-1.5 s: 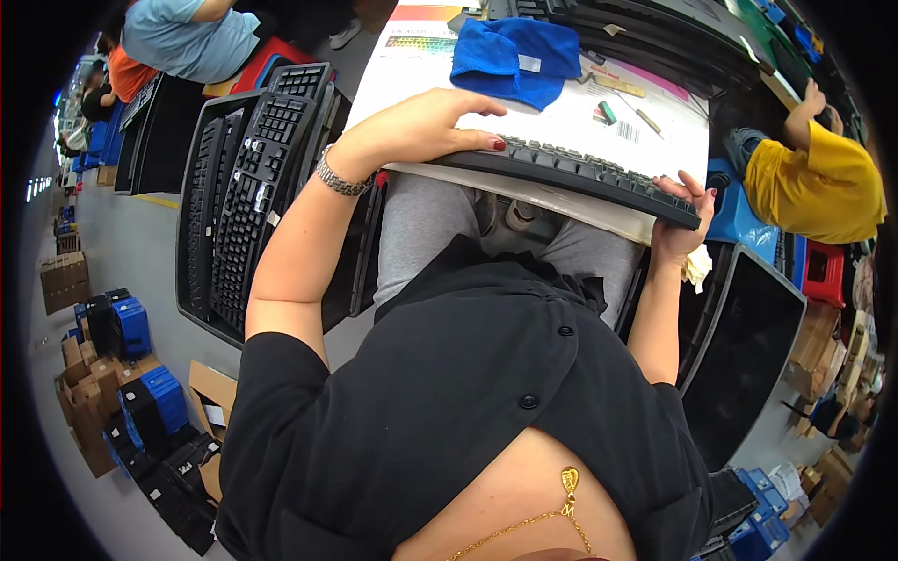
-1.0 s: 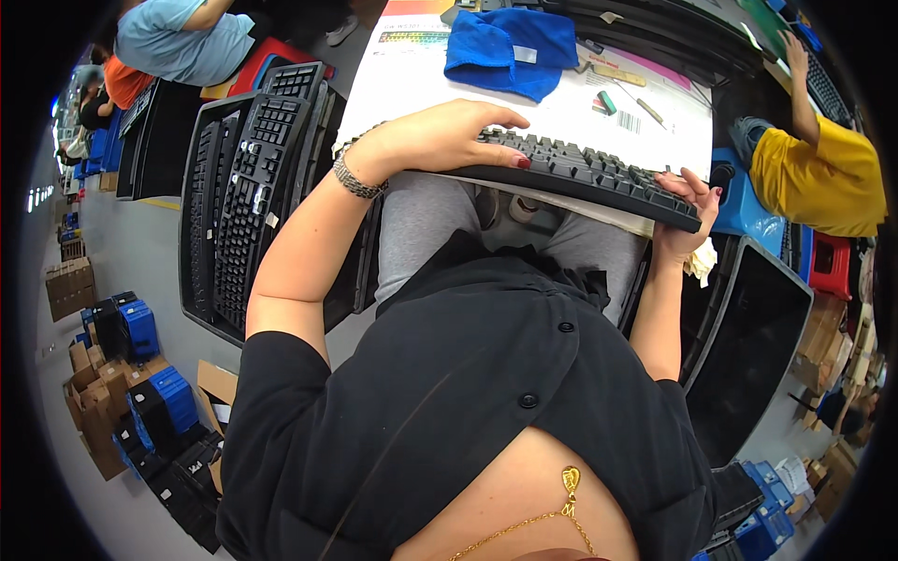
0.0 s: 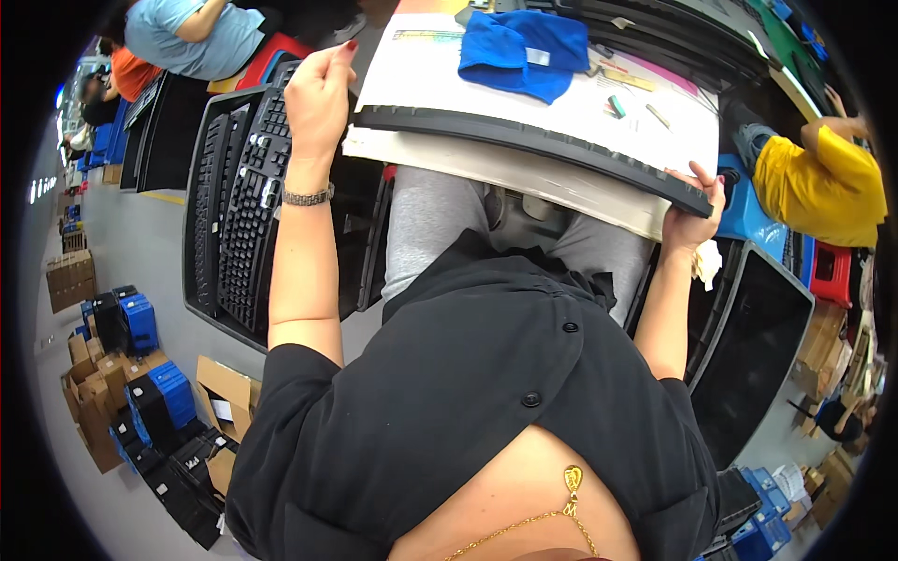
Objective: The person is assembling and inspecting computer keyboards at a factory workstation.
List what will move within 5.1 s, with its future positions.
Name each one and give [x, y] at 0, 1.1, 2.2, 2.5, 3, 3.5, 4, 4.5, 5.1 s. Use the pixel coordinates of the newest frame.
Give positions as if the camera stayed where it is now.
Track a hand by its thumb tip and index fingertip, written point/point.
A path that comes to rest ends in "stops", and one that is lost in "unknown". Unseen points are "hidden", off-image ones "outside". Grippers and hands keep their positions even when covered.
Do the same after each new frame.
black keyboard: [540, 143] [555, 126] [547, 138] [544, 143] [556, 141] [554, 119] [580, 122] [577, 121] [585, 128]
left hand: [351, 56]/[349, 67] [392, 88]/[407, 103] [402, 123]/[412, 128] [404, 131]/[413, 132] [409, 120]/[423, 120] [395, 111]/[393, 119] [406, 88]/[424, 77] [397, 90]/[419, 82] [392, 105]/[413, 95]
right hand: [718, 188]/[692, 163] [718, 150]/[694, 147] [704, 163]/[687, 164] [703, 167]/[688, 169] [718, 146]/[705, 152] [714, 120]/[704, 147] [747, 159]/[737, 154] [723, 223]/[722, 198] [710, 163]/[701, 167]

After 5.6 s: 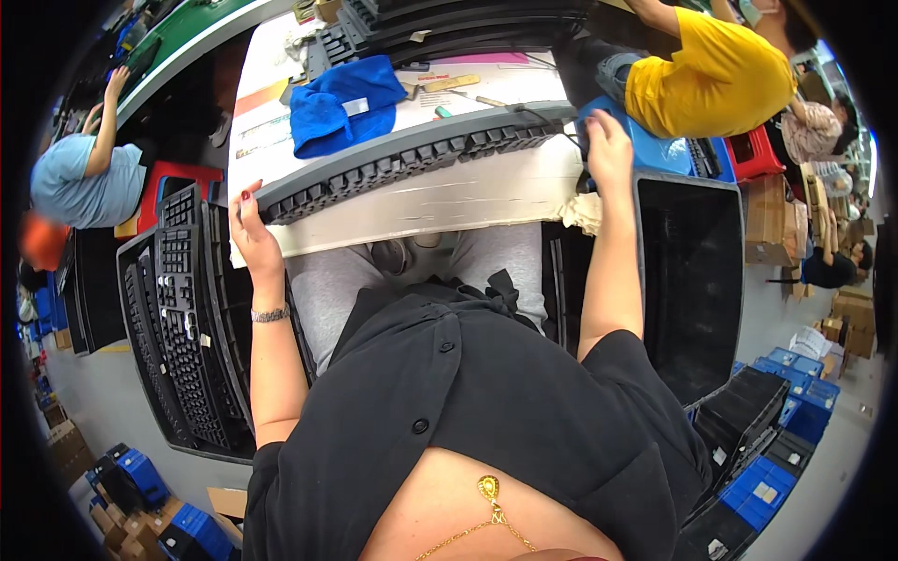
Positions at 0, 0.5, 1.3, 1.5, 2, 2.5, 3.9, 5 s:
black keyboard: [410, 156] [400, 157] [392, 145] [389, 149] [389, 145] [388, 144] outside outside
left hand: [244, 202]/[261, 186] [247, 188]/[263, 177] [250, 168]/[265, 159] [255, 176]/[269, 165] [243, 176]/[257, 178] [245, 177]/[259, 185] outside outside
right hand: [595, 123]/[584, 127] [596, 170]/[588, 147] [569, 90]/[568, 98] [539, 93]/[542, 102] [552, 72]/[563, 95] [565, 82]/[575, 106] outside outside

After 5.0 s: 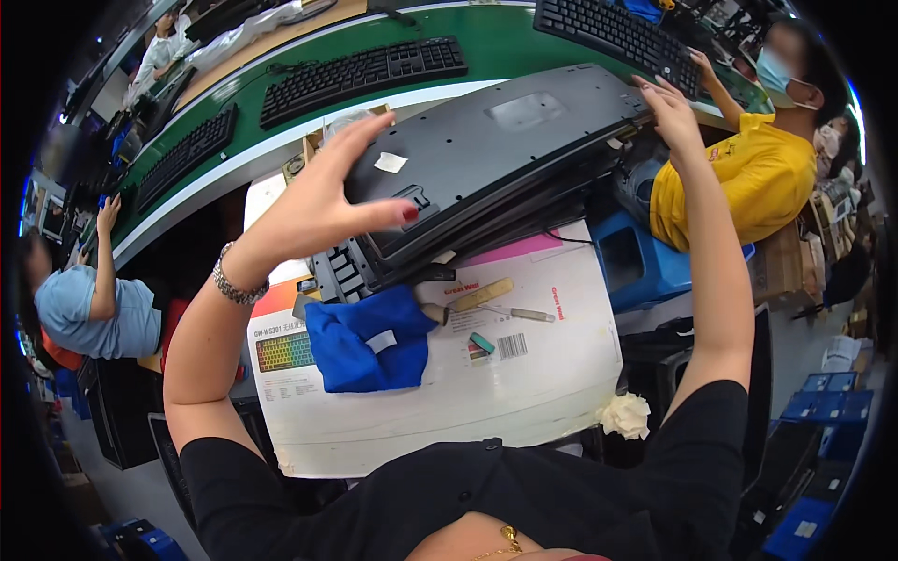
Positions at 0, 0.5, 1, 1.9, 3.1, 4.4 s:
black keyboard: [498, 140] [530, 124] [561, 315] [481, 393] [477, 393] [478, 369]
small white sticker: [390, 163] [394, 147] [421, 392] [396, 424] hidden hidden
left hand: [410, 208]/[387, 119] [420, 247]/[407, 94] [434, 455]/[440, 411] [415, 449]/[382, 410] [419, 448]/[381, 410] [373, 415]/[350, 375]
right hand: [658, 98]/[659, 88] [684, 100]/[669, 84] [726, 245]/[707, 230] [410, 432]/[399, 411] [633, 376]/[649, 350] [478, 413]/[494, 369]

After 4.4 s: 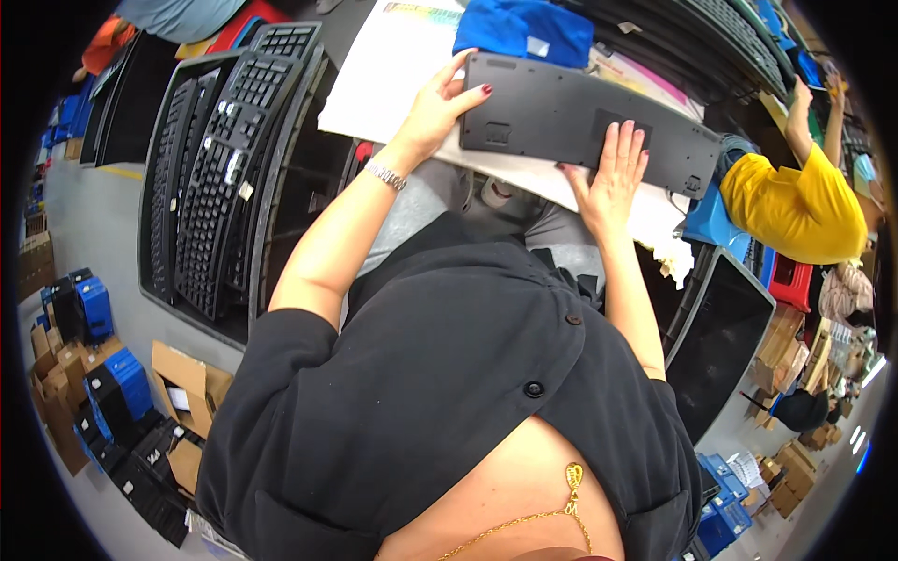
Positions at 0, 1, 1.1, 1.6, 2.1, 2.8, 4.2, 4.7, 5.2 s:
black keyboard: [592, 123] [596, 148] [597, 146] [578, 128] [576, 133] [573, 126] stops
small green eraser: hidden [607, 104] [605, 103] [565, 98] [525, 112] [487, 104] stops
left hand: [483, 96]/[476, 61] [485, 127]/[480, 92] [490, 124]/[486, 88] [481, 100]/[482, 60] [478, 103]/[484, 58] [479, 90]/[481, 60] stops
right hand: [562, 166]/[610, 128] [616, 103]/[621, 107] [614, 105]/[621, 108] [572, 117]/[572, 100] [539, 132]/[535, 112] [508, 118]/[503, 107] [504, 109]/[499, 104] stops

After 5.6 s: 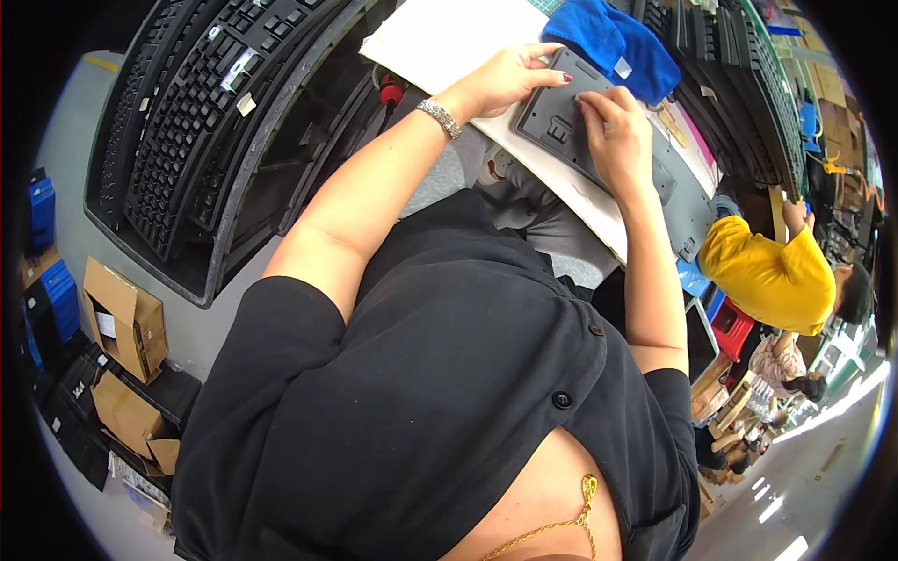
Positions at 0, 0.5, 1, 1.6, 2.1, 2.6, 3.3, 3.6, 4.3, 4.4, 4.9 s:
small green eraser: [578, 100] [576, 104] [576, 105] [578, 97] [578, 98] [572, 106] [575, 101] [572, 108] [655, 103] [652, 107] [636, 116]
right hand: [579, 115]/[576, 108] [577, 112]/[576, 107] [582, 111]/[580, 105] [585, 109]/[581, 103] [579, 114]/[578, 111] [577, 117]/[574, 112] [583, 107]/[580, 103] [584, 107]/[582, 104] [661, 103]/[658, 89] [659, 111]/[654, 94] [644, 127]/[636, 109]

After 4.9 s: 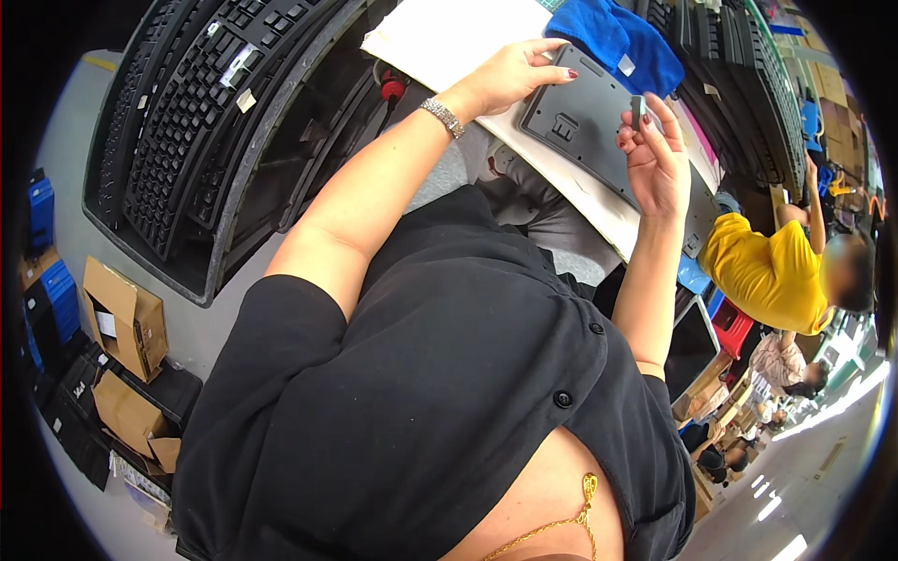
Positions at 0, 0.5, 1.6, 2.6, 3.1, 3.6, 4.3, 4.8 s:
small green eraser: [637, 112] [574, 105] [582, 95] [584, 93] [581, 95] [581, 101] [574, 102] [581, 96]
right hand: [646, 123]/[638, 105] [585, 115]/[585, 106] [582, 113]/[582, 105] [586, 110]/[584, 105] [582, 108]/[581, 101] [587, 103]/[587, 98] [578, 114]/[577, 108] [575, 109]/[579, 105]

